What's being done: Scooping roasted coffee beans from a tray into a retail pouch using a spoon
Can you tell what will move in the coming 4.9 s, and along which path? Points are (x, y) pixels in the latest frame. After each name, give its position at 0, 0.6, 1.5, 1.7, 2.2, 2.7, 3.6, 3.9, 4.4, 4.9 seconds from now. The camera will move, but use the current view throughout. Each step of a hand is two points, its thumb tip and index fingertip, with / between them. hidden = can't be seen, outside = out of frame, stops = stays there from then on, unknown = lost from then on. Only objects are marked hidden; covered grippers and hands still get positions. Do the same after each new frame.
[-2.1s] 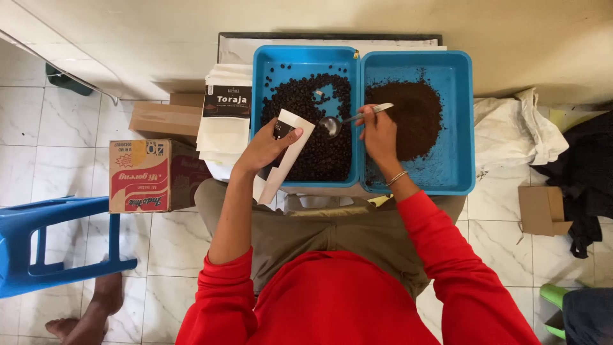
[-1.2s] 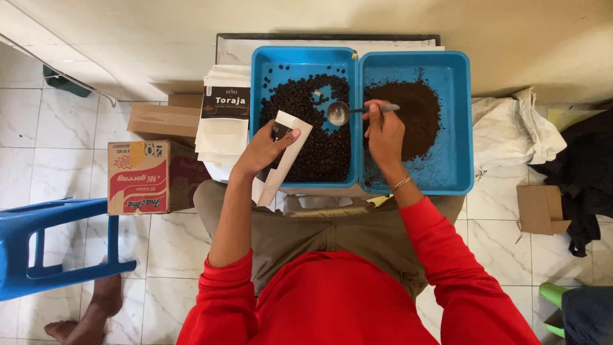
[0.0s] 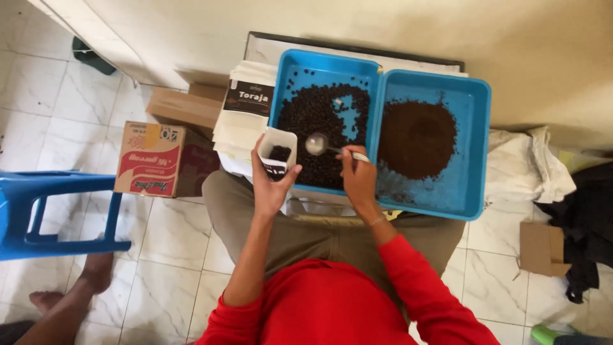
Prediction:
white Toraja coffee pouch with black label: (278, 155) (238, 178) (254, 177) (253, 181) (265, 170) (258, 154) (292, 136) (300, 130) (304, 137) (302, 139)
metal spoon: (335, 150) (316, 174) (337, 163) (334, 136) (355, 157) (365, 168) (366, 140) (378, 139) (377, 144) (371, 144)
left hand: (300, 167)/(262, 135) (258, 176)/(219, 157) (275, 167)/(238, 156) (274, 174)/(241, 163) (283, 174)/(253, 155) (275, 156)/(246, 138) (311, 148)/(287, 117) (313, 129)/(296, 119) (316, 130)/(303, 119) (319, 132)/(304, 112)
right hand: (346, 152)/(345, 152) (325, 176)/(321, 177) (344, 166)/(339, 169) (341, 139)/(340, 141) (363, 166)/(355, 159) (373, 184)/(367, 175) (377, 145)/(370, 142) (393, 146)/(385, 143) (395, 150)/(386, 146) (388, 154)/(381, 146)

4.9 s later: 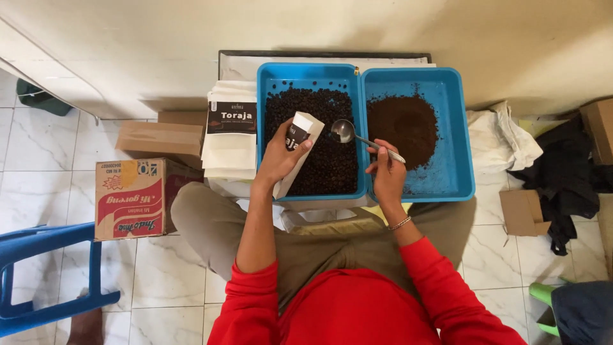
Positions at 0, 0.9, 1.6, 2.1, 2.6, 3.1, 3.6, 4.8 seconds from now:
metal spoon: (366, 142) (366, 133) (365, 122) (365, 127) (373, 127) (368, 118) (359, 134) (370, 132)
right hand: (384, 150)/(375, 143) (378, 142)/(370, 138) (382, 133)/(371, 130) (379, 137)/(369, 131) (392, 133)/(383, 129) (383, 128)/(373, 124) (376, 138)/(367, 135) (388, 135)/(379, 132)

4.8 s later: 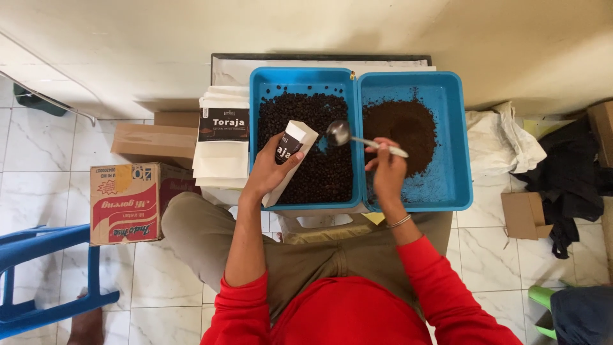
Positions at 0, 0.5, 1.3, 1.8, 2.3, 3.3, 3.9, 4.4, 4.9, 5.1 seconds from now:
metal spoon: (365, 142) (367, 129) (377, 128) (363, 133) (355, 129) (354, 131) (365, 121) (353, 139) (364, 124) (362, 131)
right hand: (383, 145)/(374, 141) (385, 141)/(374, 134) (394, 136)/(384, 132) (377, 141)/(366, 136) (373, 134)/(365, 129) (368, 135)/(362, 131) (385, 130)/(373, 123) (369, 141)/(361, 138) (385, 132)/(374, 126) (374, 135)/(365, 133)

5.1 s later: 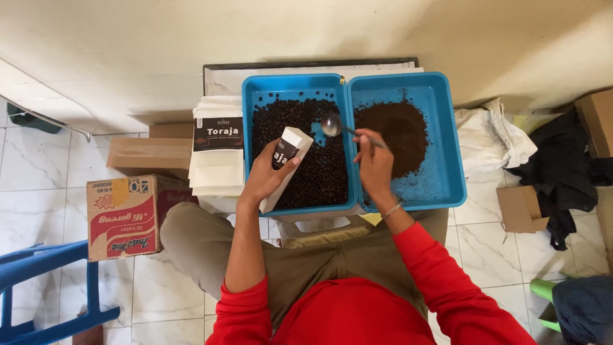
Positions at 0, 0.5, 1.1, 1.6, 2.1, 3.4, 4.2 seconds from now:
metal spoon: (353, 132) (361, 130) (352, 139) (367, 131) (352, 143) (345, 155) (350, 143)
right hand: (366, 136)/(357, 135) (380, 134)/(369, 130) (366, 145)/(357, 142) (387, 136)/(377, 132) (362, 149)/(355, 146) (359, 154)/(351, 153) (362, 146)/(353, 145)

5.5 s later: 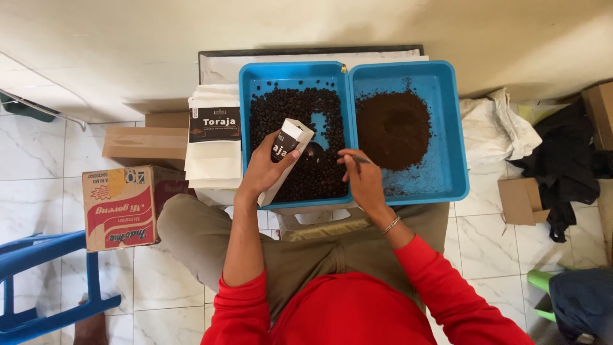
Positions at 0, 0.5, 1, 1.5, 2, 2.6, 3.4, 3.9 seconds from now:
white Toraja coffee pouch with black label: (286, 156) (287, 156) (287, 157) (288, 157) (283, 156) (282, 156) (270, 165) (271, 168)
metal spoon: (336, 155) (360, 123) (350, 148) (364, 128) (342, 112) (357, 111) (367, 149) (350, 165)
left hand: (302, 150)/(284, 132) (302, 150)/(284, 132) (302, 151)/(283, 133) (304, 151)/(283, 134) (296, 150)/(279, 132) (293, 151)/(275, 133) (291, 169)/(248, 143) (292, 171)/(251, 146)
right hand: (350, 157)/(341, 156) (379, 130)/(367, 126) (360, 151)/(353, 148) (382, 135)/(371, 130) (354, 117)/(346, 111) (374, 115)/(363, 111) (385, 162)/(374, 155) (366, 166)/(358, 163)

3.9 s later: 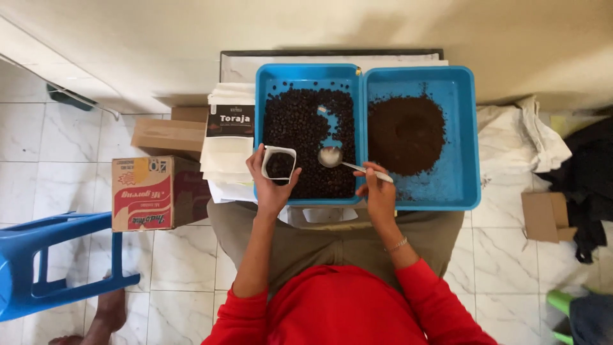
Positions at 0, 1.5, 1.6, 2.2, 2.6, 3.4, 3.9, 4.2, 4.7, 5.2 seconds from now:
white Toraja coffee pouch with black label: (278, 166) (314, 187) (314, 189) (311, 186) (313, 191) (314, 195) (315, 195) (315, 197) (315, 194) (314, 201)
left hand: (298, 170)/(259, 143) (307, 179)/(309, 187) (307, 180)/(308, 189) (302, 172)/(305, 173) (296, 170)/(293, 196) (296, 172)/(298, 177) (309, 172)/(292, 169) (295, 171)/(299, 194) (289, 179)/(301, 190) (294, 174)/(291, 197)
right hand: (370, 169)/(363, 165) (309, 178)/(311, 190) (310, 179)/(311, 190) (307, 178)/(306, 177) (311, 174)/(311, 181) (314, 175)/(313, 188) (313, 174)/(321, 166) (327, 168)/(328, 164) (341, 179)/(338, 205) (322, 170)/(327, 173)

